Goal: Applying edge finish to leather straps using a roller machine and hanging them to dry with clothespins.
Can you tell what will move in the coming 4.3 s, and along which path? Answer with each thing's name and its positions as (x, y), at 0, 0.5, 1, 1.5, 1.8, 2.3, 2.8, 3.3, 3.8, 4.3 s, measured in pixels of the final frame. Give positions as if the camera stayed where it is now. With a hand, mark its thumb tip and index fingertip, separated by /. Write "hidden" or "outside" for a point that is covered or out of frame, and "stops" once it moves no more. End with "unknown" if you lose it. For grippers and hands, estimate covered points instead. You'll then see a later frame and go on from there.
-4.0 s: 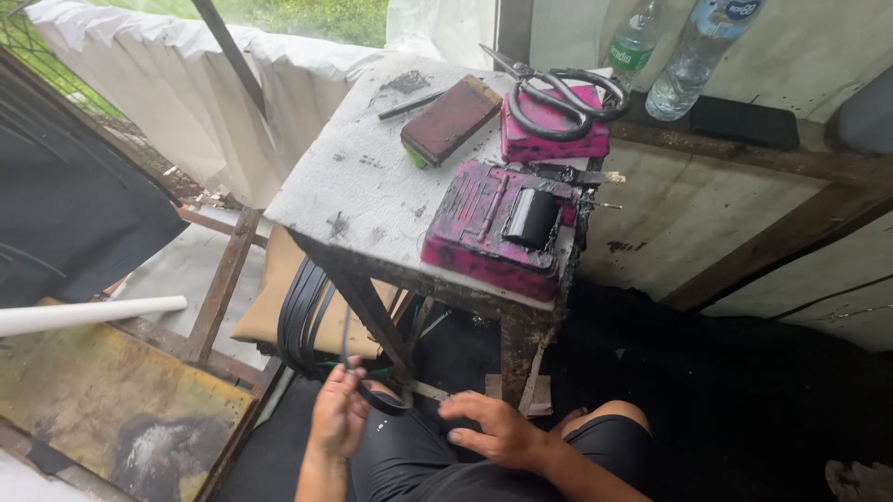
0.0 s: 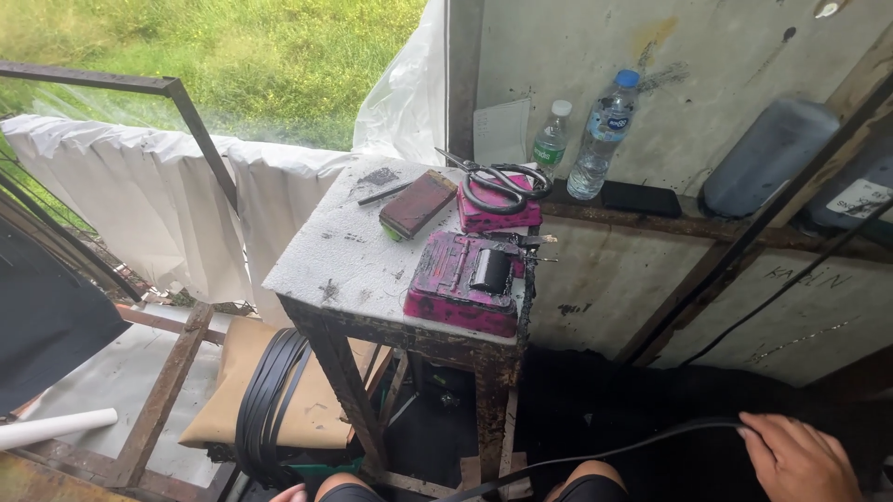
black leather strap: (586, 457) (544, 428) (520, 388) (534, 374) (527, 391) (502, 381) (465, 331) (361, 266) (344, 254) (334, 259)
right hand: (746, 439)/(741, 416) (594, 416)/(584, 404) (577, 369)/(610, 329) (577, 372)/(585, 343) (555, 389)/(556, 370) (626, 343)/(608, 334) (706, 235)/(696, 228) (599, 220)/(606, 204) (512, 252)/(524, 255) (497, 256)/(510, 259)

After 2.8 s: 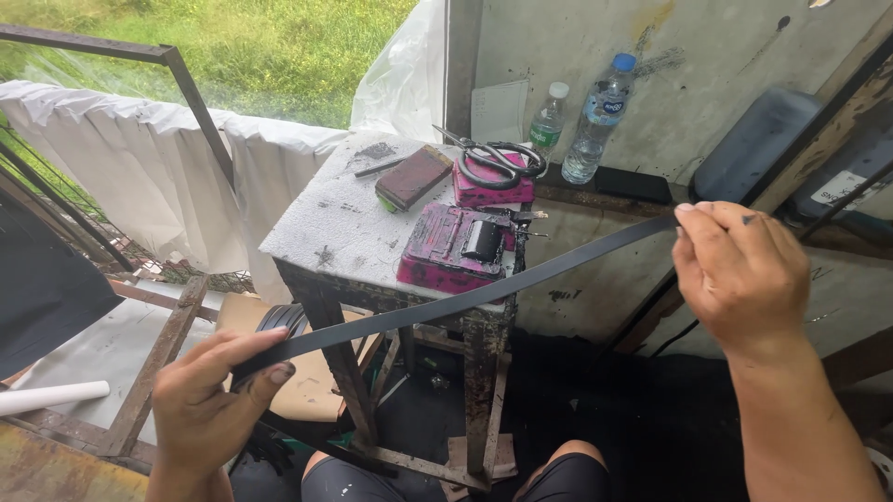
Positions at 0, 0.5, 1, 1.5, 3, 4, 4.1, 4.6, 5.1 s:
black leather strap: (460, 300) (362, 233) (346, 222) (335, 227) (213, 188) (374, 214) (418, 217) (293, 220) (297, 221)
left hand: (287, 368)/(276, 333) (146, 317)/(131, 295) (167, 305)/(157, 280) (160, 307)/(152, 283) outside/(7, 232) (351, 234)/(353, 204) (400, 235)/(405, 210) (438, 230)/(450, 222) (456, 232)/(461, 225)
right hand: (695, 214)/(686, 208) (593, 197)/(600, 181) (508, 228)/(520, 231) (494, 232)/(506, 235) (473, 217)/(455, 190) (470, 228)/(456, 227) (470, 229)/(456, 226) (482, 229)/(469, 233) (523, 233)/(512, 240)

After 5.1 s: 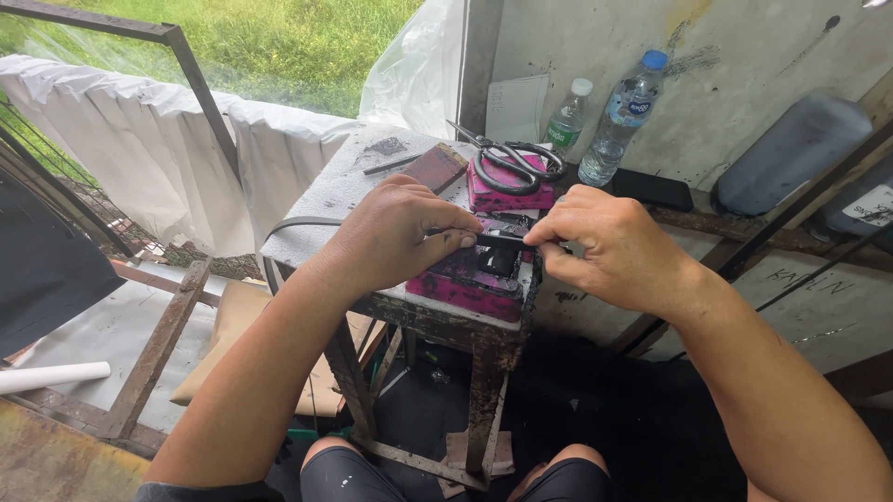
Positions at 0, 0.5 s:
right hand: (541, 241)/(530, 248) (596, 257)/(586, 261)

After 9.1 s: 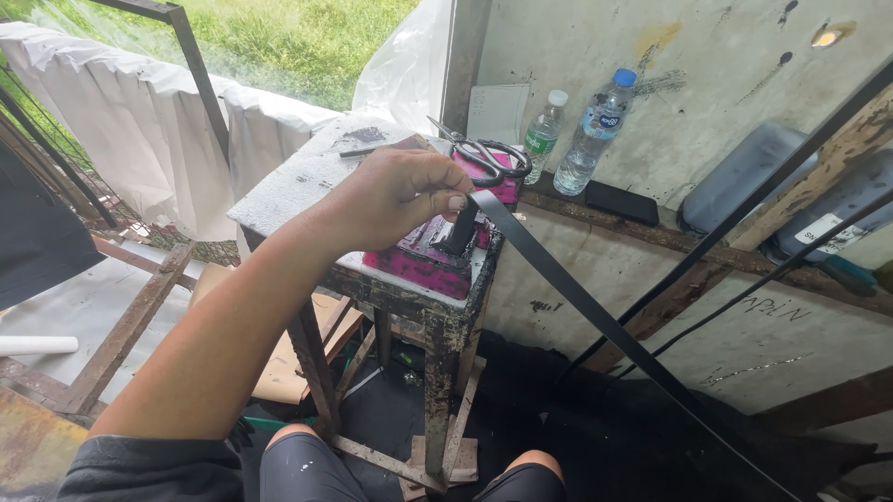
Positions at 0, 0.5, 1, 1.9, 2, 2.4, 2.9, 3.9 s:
black leather strap: (614, 332) (641, 385) outside (776, 495) (809, 493) outside outside hidden
left hand: (465, 196)/(469, 196) (522, 213)/(533, 213) (648, 238)/(643, 234) outside outside outside outside unknown

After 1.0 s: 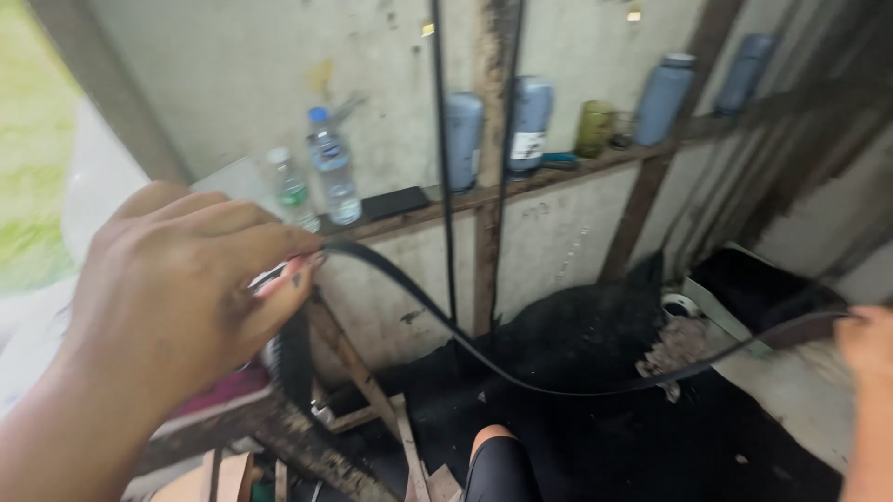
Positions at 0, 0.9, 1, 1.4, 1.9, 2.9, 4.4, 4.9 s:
black leather strap: (558, 392) (589, 343) (600, 326) (751, 218) outside outside outside outside
left hand: (312, 260)/(312, 258) (585, 108)/(558, 114) (628, 63)/(601, 75) (786, 4)/(797, 7) outside outside outside unknown
right hand: (837, 323)/(840, 313) (751, 393)/(734, 392) (761, 387)/(742, 387) (858, 248)/(848, 248) outside outside outside unknown

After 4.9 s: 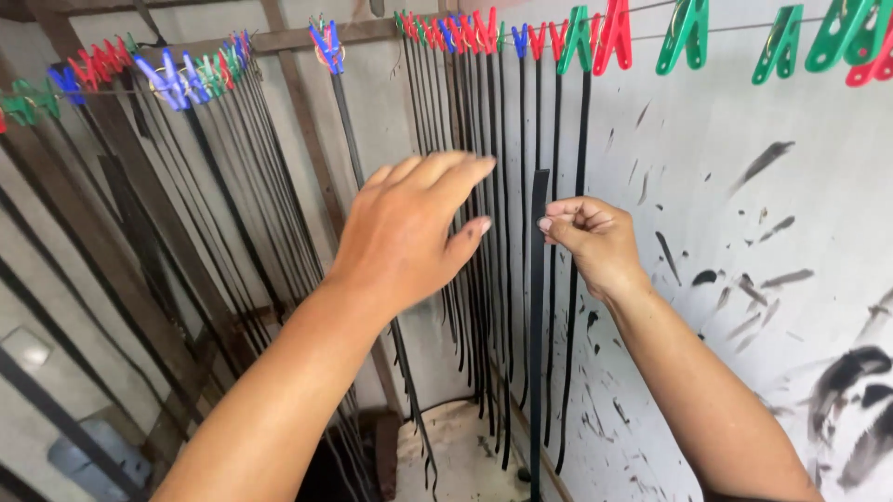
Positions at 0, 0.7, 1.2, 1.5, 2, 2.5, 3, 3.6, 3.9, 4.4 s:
black leather strap: (536, 349) (559, 272) (553, 245) (559, 231) (571, 224) (570, 223) (561, 218) (533, 211) (524, 209) (522, 206)
green clothespin: (575, 39) (584, 29) (551, 21) (546, 36) (546, 39) (542, 44) (543, 38) (508, 26) stops
left hand: (482, 222)/(489, 161) (578, 72)/(572, 19) (518, 46)/(531, 27) (489, 48)/(520, 39) (491, 36)/(518, 50) (495, 43)/(519, 51) (492, 47)/(544, 14) (462, 95)/(512, 43) (448, 184)/(476, 139) (464, 319)/(460, 293)
right hand: (543, 221)/(547, 211) (561, 172)/(564, 162) (560, 136)/(564, 127) (568, 109)/(573, 105) (583, 96)/(578, 91) (574, 94)/(572, 92) (568, 96)/(568, 82) (533, 98)/(529, 79) (523, 98)/(519, 80) (522, 104)/(521, 85)

